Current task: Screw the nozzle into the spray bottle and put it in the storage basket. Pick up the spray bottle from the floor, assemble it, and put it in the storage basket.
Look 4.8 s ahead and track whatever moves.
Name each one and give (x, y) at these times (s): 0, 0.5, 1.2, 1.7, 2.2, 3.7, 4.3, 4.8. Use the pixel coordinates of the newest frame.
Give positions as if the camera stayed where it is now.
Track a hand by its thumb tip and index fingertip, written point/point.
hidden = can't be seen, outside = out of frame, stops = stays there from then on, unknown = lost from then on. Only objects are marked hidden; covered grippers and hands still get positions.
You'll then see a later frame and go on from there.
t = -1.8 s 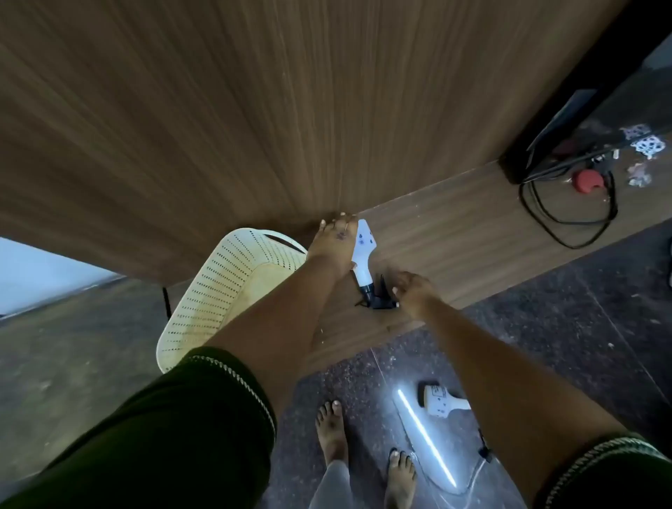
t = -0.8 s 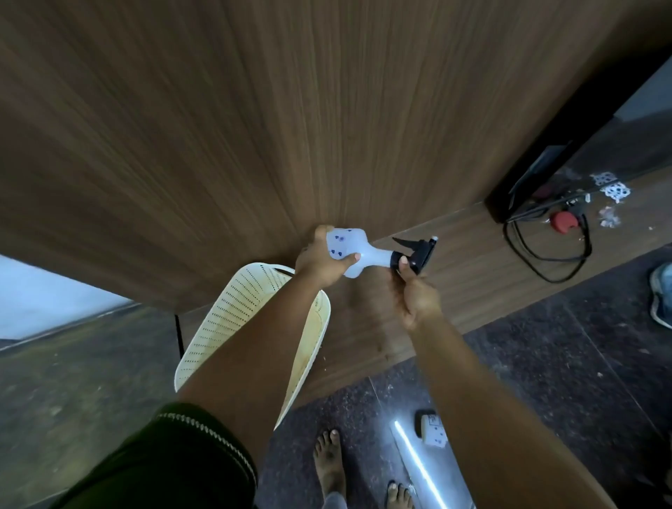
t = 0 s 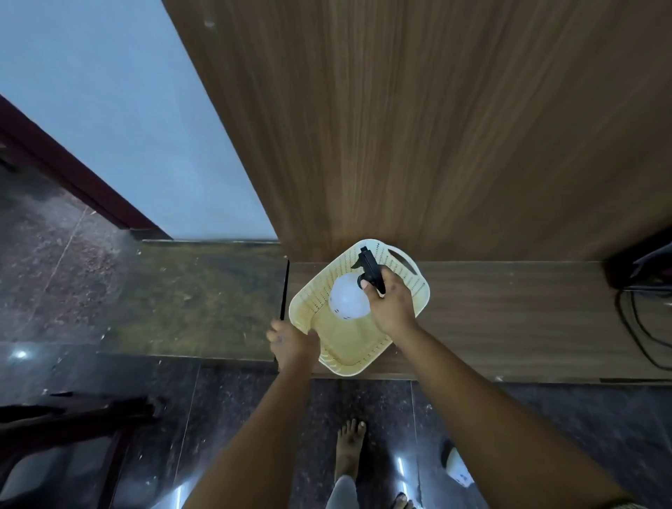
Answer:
white spray bottle with black trigger: (354, 292) (347, 293) (346, 278) (337, 279) stops
cream plastic storage basket: (357, 312) (356, 306) (371, 299) (373, 295) (373, 293) stops
left hand: (311, 336)/(284, 327) (287, 324)/(289, 310) (300, 272)/(308, 266) (301, 276)/(307, 276) (303, 272)/(309, 265) (326, 287)/(310, 262) (287, 396)/(259, 369) outside
right hand: (365, 281)/(368, 274) (352, 282)/(357, 279) (353, 268)/(361, 263) (341, 270)/(347, 264) (338, 265)/(345, 259) (343, 287)/(360, 265) (329, 361)/(340, 335) (260, 496)/(262, 463)

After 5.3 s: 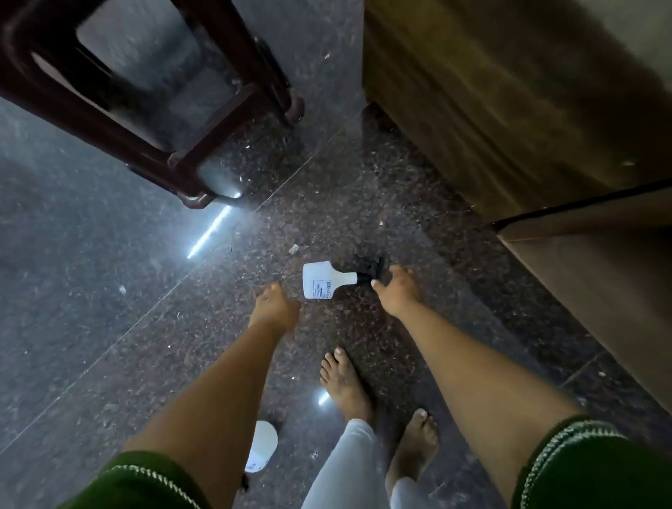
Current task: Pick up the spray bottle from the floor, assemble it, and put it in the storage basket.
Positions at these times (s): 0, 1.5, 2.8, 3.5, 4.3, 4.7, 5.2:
white spray bottle with black trigger: (330, 279) outside hidden outside outside outside outside
left hand: (296, 299)/(275, 283) outside outside outside unknown

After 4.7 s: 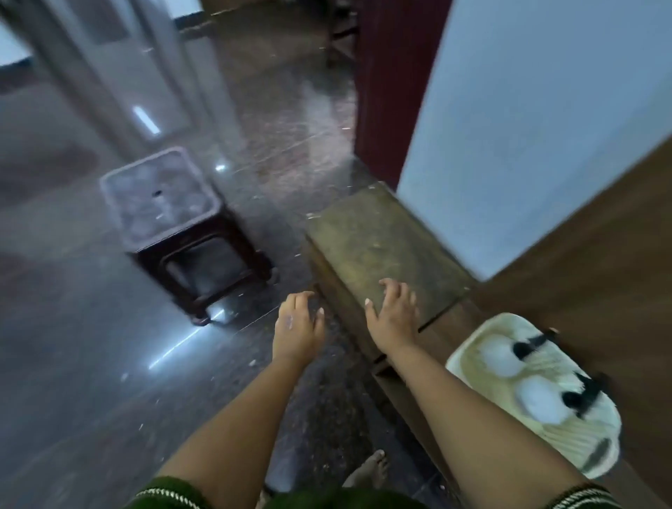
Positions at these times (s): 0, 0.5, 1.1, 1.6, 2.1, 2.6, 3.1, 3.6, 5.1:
white spray bottle with black trigger: hidden outside outside outside outside outside (134, 425) (403, 449) (498, 386)
left hand: (319, 310)/(311, 298) (127, 502)/(107, 507) outside outside outside outside (124, 447)/(133, 412) (387, 491)/(383, 413) (473, 386)/(489, 371)
right hand: (367, 305)/(379, 289) (165, 436)/(169, 410) outside outside outside (49, 496)/(81, 459) (154, 369)/(179, 350) (454, 428)/(465, 426) (513, 383)/(519, 385)

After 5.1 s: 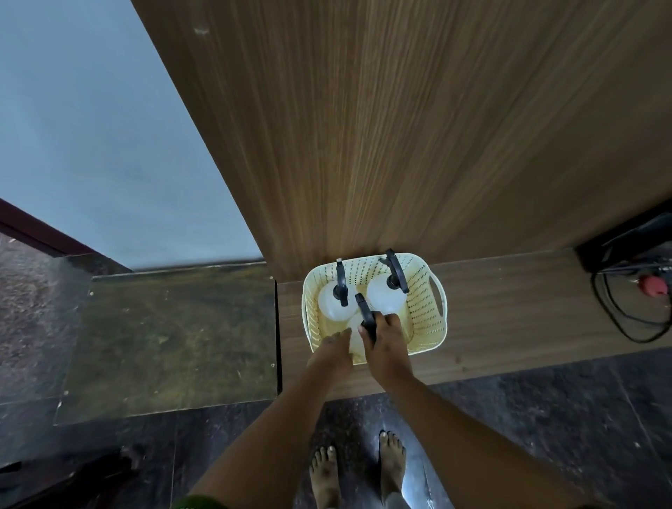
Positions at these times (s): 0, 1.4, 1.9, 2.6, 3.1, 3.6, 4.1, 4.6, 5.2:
white flower-print spray bottle body: (463, 451) (463, 451) (463, 451) (463, 451) (463, 451) (463, 451) (468, 459) (463, 455) (461, 471)
black spray nozzle with tube: outside outside outside outside outside outside outside (489, 503) outside
left hand: (349, 353)/(346, 324) (332, 335)/(334, 303) (336, 334)/(334, 304) (377, 335)/(365, 325) (492, 499)/(491, 455) outside/(502, 489) (469, 485)/(476, 447) (464, 478)/(475, 449) (461, 496)/(478, 463)
right hand: (362, 326)/(367, 319) (365, 321)/(373, 315) (354, 329)/(369, 313) (404, 349)/(428, 331) (522, 507)/(531, 498) outside outside outside outside

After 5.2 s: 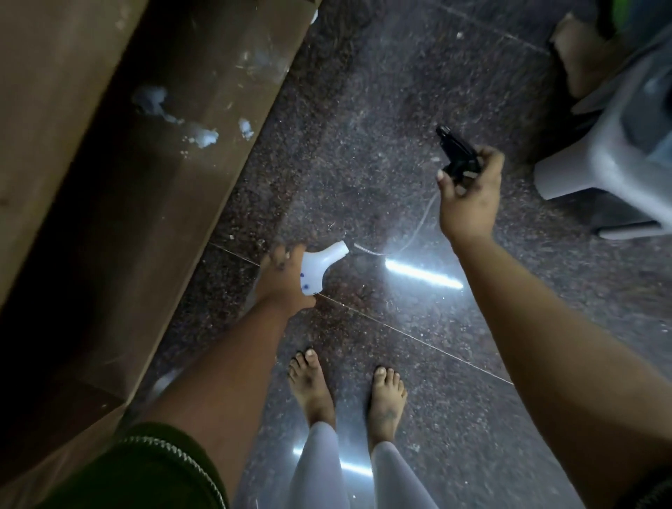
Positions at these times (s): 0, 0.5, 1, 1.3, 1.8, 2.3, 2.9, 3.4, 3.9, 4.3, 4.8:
white flower-print spray bottle body: (315, 269) (308, 275) (294, 260) (297, 262) (306, 269) (305, 250) (300, 254) (303, 264) (320, 270) (312, 273) (307, 242)
black spray nozzle with tube: (459, 154) (412, 145) (390, 164) (354, 161) (322, 141) (325, 139) (305, 140) (273, 136) (281, 122) (235, 118) (261, 91)
left hand: (312, 303)/(301, 250) (300, 315)/(292, 257) (293, 311)/(270, 247) (290, 314)/(268, 246) (290, 323)/(276, 248) (301, 307)/(268, 233) (297, 309)/(258, 237) (295, 301)/(252, 249) (296, 300)/(275, 243) (225, 290)/(299, 249) (303, 250)/(259, 214)
right hand: (444, 170)/(474, 155) (395, 168)/(426, 144) (360, 187)/(378, 180) (331, 200)/(348, 183) (322, 198)/(303, 176) (275, 164)/(316, 185) (267, 181)/(289, 171) (289, 177)/(262, 166) (284, 133)/(250, 144) (245, 136)/(217, 148) (262, 116)/(249, 132)

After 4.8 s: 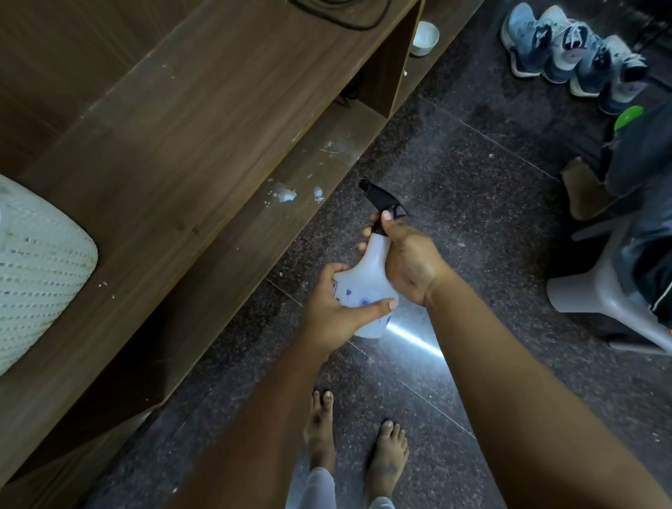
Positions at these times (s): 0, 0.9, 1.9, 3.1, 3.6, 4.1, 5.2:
white flower-print spray bottle body: (365, 294) (353, 290) outside outside outside outside outside
black spray nozzle with tube: (382, 202) (374, 194) outside outside outside outside outside
left hand: (391, 301)/(360, 271) (373, 304)/(347, 272) outside outside outside outside outside
right hand: (379, 215)/(368, 221) (364, 213)/(355, 214) outside outside outside outside outside

